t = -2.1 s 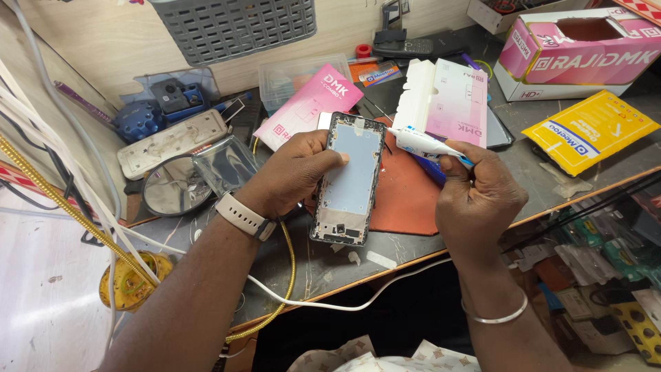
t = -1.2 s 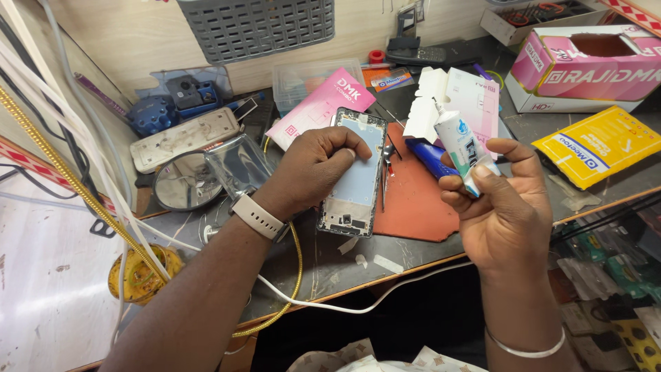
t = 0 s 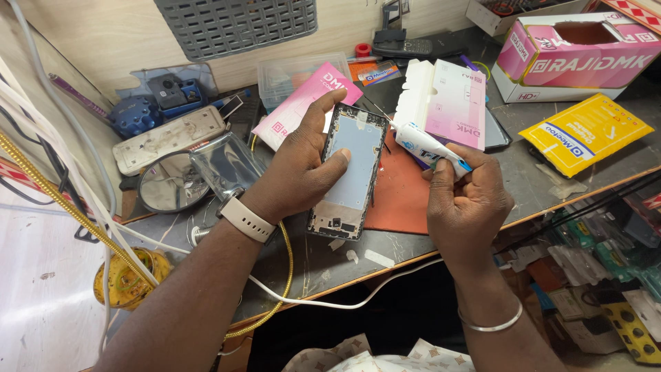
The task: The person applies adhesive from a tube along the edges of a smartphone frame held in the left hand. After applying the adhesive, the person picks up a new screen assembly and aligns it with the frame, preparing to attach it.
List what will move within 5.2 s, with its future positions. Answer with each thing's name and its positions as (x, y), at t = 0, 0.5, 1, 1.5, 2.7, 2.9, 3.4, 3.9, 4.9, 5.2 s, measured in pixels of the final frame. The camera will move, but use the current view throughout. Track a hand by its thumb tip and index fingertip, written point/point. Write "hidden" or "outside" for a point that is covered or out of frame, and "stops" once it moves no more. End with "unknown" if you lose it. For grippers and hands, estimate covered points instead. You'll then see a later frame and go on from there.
open black smartphone frame: (348, 172) (348, 171) (347, 172) (347, 172) (348, 174) (348, 172) (346, 170) (344, 168) (339, 162) (340, 164)
white and blue adhesive tube: (430, 148) (430, 150) (429, 151) (431, 151) (435, 153) (433, 154) (430, 158) (426, 163) (417, 171) (417, 170)
left hand: (345, 156)/(344, 90) (343, 154)/(341, 91) (343, 154)/(342, 90) (342, 157)/(343, 95) (344, 158)/(347, 97) (344, 157)/(345, 95) (343, 154)/(343, 93) (340, 152)/(339, 89) (331, 143)/(323, 85) (333, 145)/(328, 85)
right hand: (441, 161)/(450, 149) (441, 160)/(450, 147) (441, 162)/(449, 150) (444, 161)/(454, 151) (450, 159)/(458, 152) (448, 161)/(456, 153) (445, 165)/(453, 158) (441, 168)/(449, 163) (435, 172)/(442, 168) (436, 171)/(442, 167)

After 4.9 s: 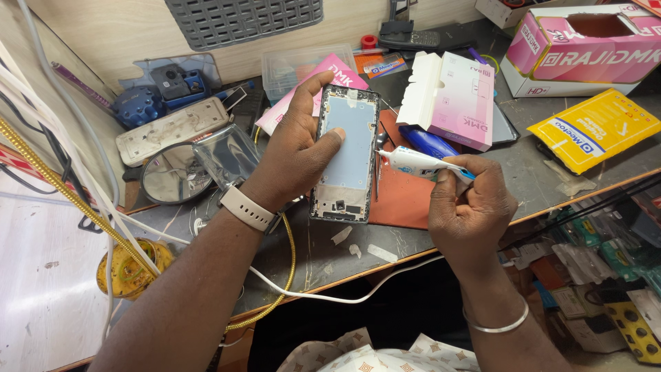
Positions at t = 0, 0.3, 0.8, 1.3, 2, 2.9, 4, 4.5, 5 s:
open black smartphone frame: (345, 155) (346, 157) (339, 150) (337, 148) (332, 143) (331, 138) (331, 135) (340, 165) (344, 172)
white and blue adhesive tube: (426, 165) (426, 164) (420, 168) (416, 172) (413, 180) (415, 190) (443, 150) stops
left hand: (338, 135)/(331, 75) (340, 138)/(335, 75) (335, 131)/(324, 71) (331, 128)/(319, 67) (321, 125)/(305, 67) (317, 120)/(300, 61) (317, 120)/(296, 62) (338, 141)/(345, 93) (341, 150)/(351, 98)
right hand: (444, 167)/(451, 163) (445, 166)/(451, 162) (440, 170)/(446, 165) (437, 172)/(442, 168) (434, 176)/(436, 174) (439, 184)/(438, 180) (452, 161)/(460, 144) (460, 159)/(470, 148) (458, 158)/(466, 148)

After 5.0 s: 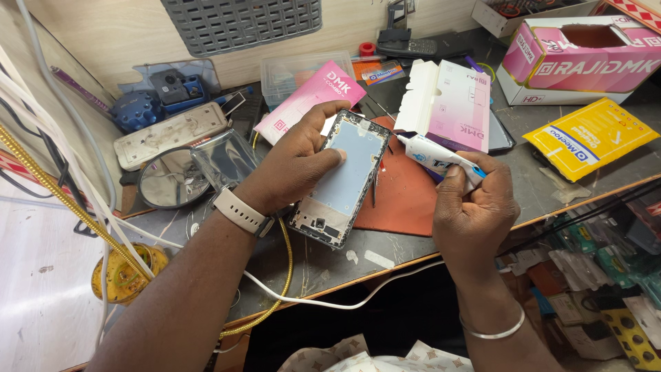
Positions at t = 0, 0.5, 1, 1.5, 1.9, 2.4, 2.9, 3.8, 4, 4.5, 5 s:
white and blue adhesive tube: (441, 159) (438, 160) (436, 163) (433, 166) (431, 169) (428, 174) (425, 178) (418, 185) (417, 186) (415, 191) (410, 198)
left hand: (339, 157)/(349, 106) (339, 157)/(346, 105) (339, 156)/(346, 103) (339, 156)/(347, 103) (338, 155)/(346, 103) (337, 154)/(343, 102) (335, 153)/(341, 101) (334, 152)/(339, 100) stops
right hand: (454, 166)/(462, 156) (452, 169)/(461, 157) (451, 170)/(457, 161) (450, 170)/(454, 166) (449, 173)/(451, 166) (446, 176)/(449, 170) (443, 179)/(447, 174) (439, 183)/(439, 179) (437, 182)/(437, 182) (435, 186)/(434, 183) (433, 192)/(429, 188)

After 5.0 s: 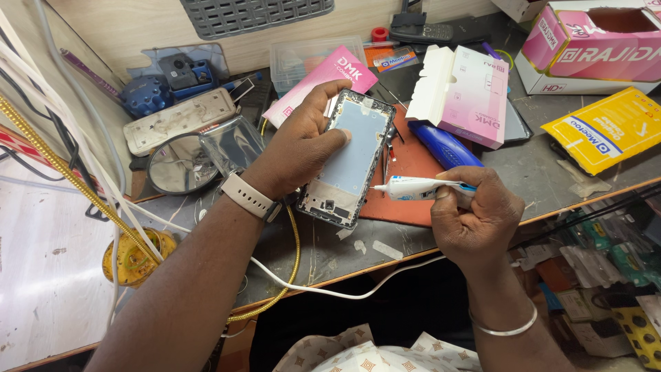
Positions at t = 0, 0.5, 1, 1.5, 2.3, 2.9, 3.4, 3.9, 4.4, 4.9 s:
open black smartphone frame: (347, 158) (347, 156) (347, 156) (346, 156) (348, 156) (324, 119) (341, 166) stops
white and blue adhesive tube: (424, 188) (421, 193) (416, 200) (414, 203) (409, 210) (458, 157) (403, 188) (361, 202) (356, 210) (355, 211)
left hand: (344, 138)/(349, 86) (344, 136)/(350, 83) (344, 136)/(348, 84) (345, 135)/(349, 83) (344, 136)/(349, 84) (318, 95)/(342, 93) (319, 73)/(378, 123) (322, 83)/(373, 132) (321, 84)/(373, 138) (322, 83)/(374, 140)
right hand: (448, 182)/(445, 178) (446, 187)/(443, 180) (440, 192)/(439, 187) (437, 194)/(436, 189) (432, 199)/(428, 195) (468, 167)/(473, 150) (417, 193)/(424, 178) (378, 202)/(379, 191) (375, 207)/(373, 195) (373, 208)/(371, 196)

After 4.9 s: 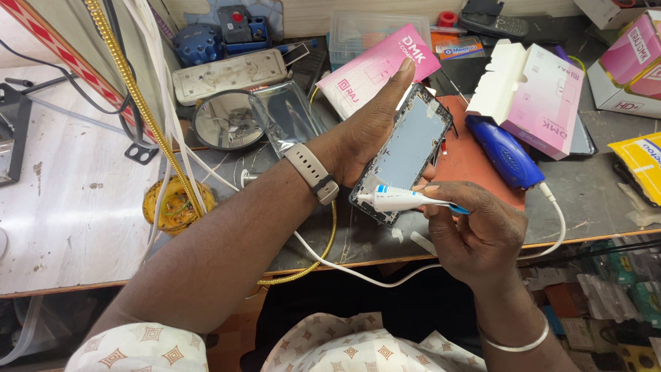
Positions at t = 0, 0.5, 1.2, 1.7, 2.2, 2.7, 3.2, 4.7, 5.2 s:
open black smartphone frame: (402, 155) (402, 155) (405, 159) (407, 163) (406, 166) (405, 169) stops
white and blue adhesive tube: (411, 200) (418, 192) (426, 185) (438, 179) (448, 170) (459, 158) (466, 147) (490, 132) (495, 131)
left hand: (403, 61)/(438, 131) (404, 60)/(441, 126) (407, 61)/(449, 119) (411, 61)/(455, 129) (405, 62)/(458, 139) (403, 64)/(451, 143) (404, 63)/(452, 144) (415, 70)/(453, 143) (417, 71)/(446, 148)
right hand: (431, 200)/(432, 187) (438, 193)/(441, 184) (447, 189)/(453, 179) (456, 184)/(464, 173) (464, 176)/(470, 168) (475, 163)/(481, 160) (484, 154)/(492, 144) (504, 139)/(511, 128) (510, 139)/(518, 129)

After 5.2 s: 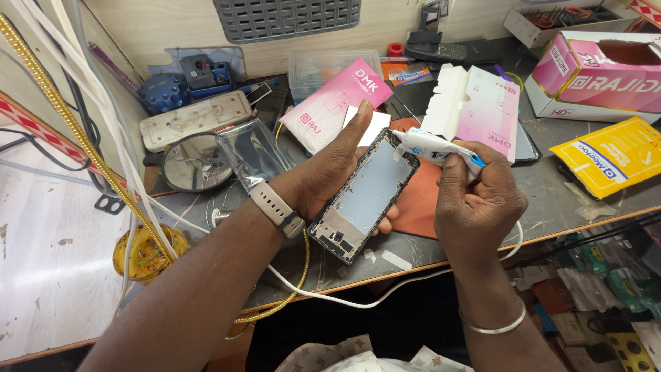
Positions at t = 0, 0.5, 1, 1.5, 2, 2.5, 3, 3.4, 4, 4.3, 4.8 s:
open black smartphone frame: (365, 195) (364, 195) (365, 195) (364, 195) (363, 195) (362, 195) (361, 193) (361, 193) (359, 187) stops
white and blue adhesive tube: (439, 149) (441, 151) (437, 153) (441, 155) (442, 157) (441, 160) (444, 164) (445, 164) (449, 167) stops
left hand: (360, 103)/(402, 167) (358, 101)/(406, 162) (357, 103)/(405, 163) (356, 102)/(405, 163) (357, 103)/(404, 161) (357, 103)/(405, 161) (355, 102)/(402, 163) (354, 102)/(400, 162) (349, 93)/(401, 158) (347, 92)/(401, 156) (343, 88)/(404, 157)
right hand: (452, 155)/(457, 145) (454, 157)/(459, 148) (451, 160)/(456, 149) (457, 163)/(459, 152) (458, 163)/(462, 154) (457, 165)/(460, 159) (459, 168)/(461, 161) (459, 170)/(460, 162) (464, 170)/(465, 165) stops

